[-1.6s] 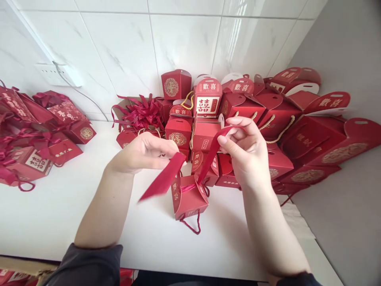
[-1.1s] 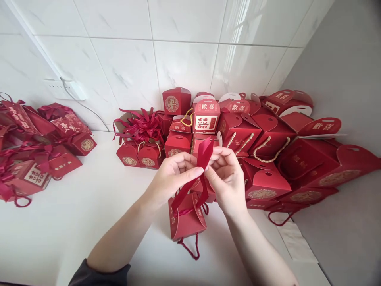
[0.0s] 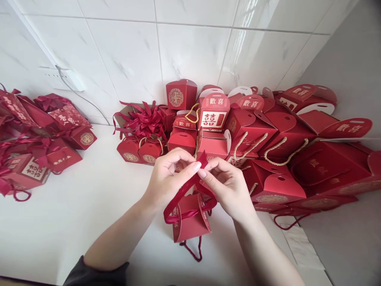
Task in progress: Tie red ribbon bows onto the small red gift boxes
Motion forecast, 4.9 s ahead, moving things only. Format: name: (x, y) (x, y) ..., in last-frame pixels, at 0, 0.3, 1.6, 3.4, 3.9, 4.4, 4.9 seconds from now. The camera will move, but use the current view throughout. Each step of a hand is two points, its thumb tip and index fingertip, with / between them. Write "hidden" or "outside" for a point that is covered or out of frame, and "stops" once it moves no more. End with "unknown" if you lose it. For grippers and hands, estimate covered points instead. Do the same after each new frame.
small red gift box: (191, 218) (191, 218) (191, 218) (198, 221) stops
red satin ribbon: (195, 180) (200, 187) (198, 189) (236, 192) (227, 194) (223, 192) (198, 203)
left hand: (200, 163)/(198, 166) (193, 208)/(204, 176) (201, 172)/(202, 172) (196, 232)/(204, 219) (204, 226)/(205, 219) (203, 224)/(202, 220) (204, 227)/(204, 225)
right hand: (200, 171)/(203, 176) (209, 180)/(212, 180) (204, 174)/(211, 176) (240, 193)/(247, 196) (230, 196)/(240, 201) (225, 188)/(234, 191) (212, 220)/(204, 215)

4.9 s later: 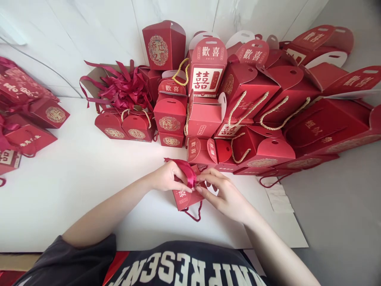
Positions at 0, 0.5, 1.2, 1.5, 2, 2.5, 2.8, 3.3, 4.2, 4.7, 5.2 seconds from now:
small red gift box: (190, 189) (191, 190) (192, 188) (194, 188) (192, 204) (189, 198) (190, 194) (192, 195) (191, 190) stops
red satin ribbon: (188, 174) (189, 176) (182, 192) (191, 186) (196, 195) (181, 200) (192, 194) (195, 196) (194, 196) (193, 192) (202, 188)
left hand: (194, 194)/(194, 192) (194, 195)/(194, 193) (196, 185)/(181, 191) (193, 191)/(185, 194) (196, 199)/(192, 206) (190, 199)/(191, 202) (190, 193)/(194, 195) (190, 198)/(193, 197) (187, 187)/(188, 190) (187, 189)/(188, 192) (189, 190)/(191, 192)
right hand: (201, 187)/(194, 184) (206, 171)/(209, 173) (146, 217)/(148, 222) (145, 226)/(148, 225) (200, 193)/(203, 193) (202, 213)/(207, 216) (200, 212)/(198, 214) (203, 204)/(201, 199) (200, 186)/(195, 184) (200, 184)/(195, 179) (224, 188)/(215, 176)

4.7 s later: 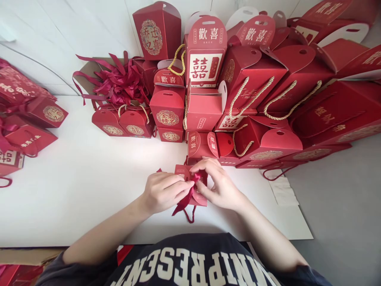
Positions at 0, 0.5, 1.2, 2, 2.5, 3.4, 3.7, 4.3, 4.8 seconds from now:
small red gift box: (191, 186) (192, 187) (193, 190) (190, 189) (192, 185) (186, 195) (187, 195) (187, 188) (188, 188)
red satin ribbon: (192, 188) (201, 183) (202, 186) (192, 186) (194, 183) (186, 194) (187, 192) (184, 186) (182, 184)
left hand: (186, 184)/(188, 187) (189, 186)/(190, 187) (189, 188)/(193, 190) (183, 187)/(172, 197) (182, 183)/(170, 190) (176, 177)/(169, 183) (175, 188)/(164, 194) (170, 194)/(169, 197) (186, 180)/(187, 180)
right hand: (200, 179)/(194, 175) (224, 183)/(215, 170) (207, 188)/(197, 177) (206, 180)/(201, 174) (209, 175)/(212, 178) (204, 198)/(217, 210) (203, 195)/(215, 201) (203, 183)/(216, 191) (210, 184)/(213, 191)

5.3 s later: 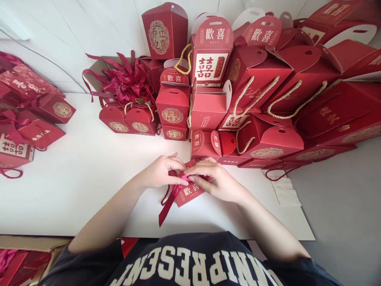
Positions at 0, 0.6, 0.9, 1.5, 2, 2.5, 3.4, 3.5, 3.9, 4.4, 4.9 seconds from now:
small red gift box: (189, 185) (190, 185) (190, 185) (189, 184) (190, 184) (191, 184) (189, 189) (189, 190) (189, 183) (189, 176) (189, 176)
red satin ribbon: (182, 180) (184, 178) (184, 178) (183, 178) (186, 179) (188, 179) (190, 184) (190, 184) (190, 180) (191, 171) (185, 175)
left hand: (189, 185)/(186, 183) (189, 181)/(179, 176) (188, 182)/(178, 177) (187, 183)/(180, 177) (183, 176)/(187, 180) (185, 176)/(186, 181) (184, 176)/(181, 182) (184, 180)/(181, 183) (173, 179)/(169, 184) (176, 177)/(182, 182) (167, 171)/(179, 172)
right hand: (191, 179)/(182, 179) (192, 172)/(192, 175) (191, 180)/(191, 175) (193, 183)/(189, 183) (193, 181)/(193, 181) (192, 179)/(189, 176) (194, 183)/(196, 184) (195, 183)/(197, 183) (204, 177)/(205, 176) (203, 172)/(201, 172) (200, 177)/(204, 176)

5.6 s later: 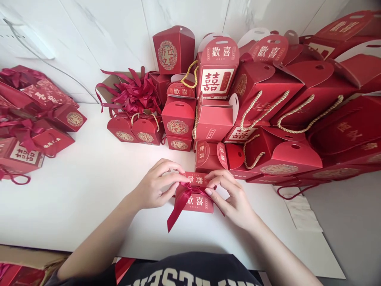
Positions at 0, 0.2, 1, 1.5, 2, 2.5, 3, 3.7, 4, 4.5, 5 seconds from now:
left hand: (176, 183)/(188, 182) (176, 183)/(187, 185) (182, 183)/(183, 184) (174, 184)/(189, 186) (178, 181)/(185, 181) (192, 193)/(188, 188) (191, 196)/(192, 182) (197, 197)/(198, 182) (197, 199)/(188, 192) (196, 198)/(178, 197) (195, 199)/(194, 191)
right hand: (209, 190)/(209, 192) (210, 190)/(210, 192) (210, 187)/(210, 189) (210, 187)/(210, 190) (210, 187)/(210, 191) (209, 184)/(212, 189) (216, 197)/(209, 196) (208, 197)/(209, 194) (206, 194)/(203, 188) (205, 192)/(202, 193) (207, 188)/(205, 193)

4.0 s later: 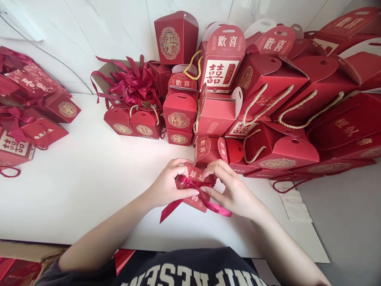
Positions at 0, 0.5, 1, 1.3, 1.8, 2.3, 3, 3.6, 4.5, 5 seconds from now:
left hand: (197, 192)/(188, 185) (196, 191)/(179, 190) (195, 192)/(194, 184) (189, 176)/(180, 190) (190, 173)/(178, 189) (196, 193)/(196, 182) (194, 195)/(195, 182) (189, 173)/(178, 185) (196, 190)/(196, 180) (192, 199)/(195, 183)
right hand: (206, 187)/(204, 181) (206, 185)/(202, 185) (207, 181)/(206, 186) (202, 193)/(205, 188) (205, 180)/(215, 192) (211, 183)/(210, 179) (205, 186)/(212, 195) (215, 180)/(217, 188) (222, 191)/(221, 191) (209, 187)/(215, 195)

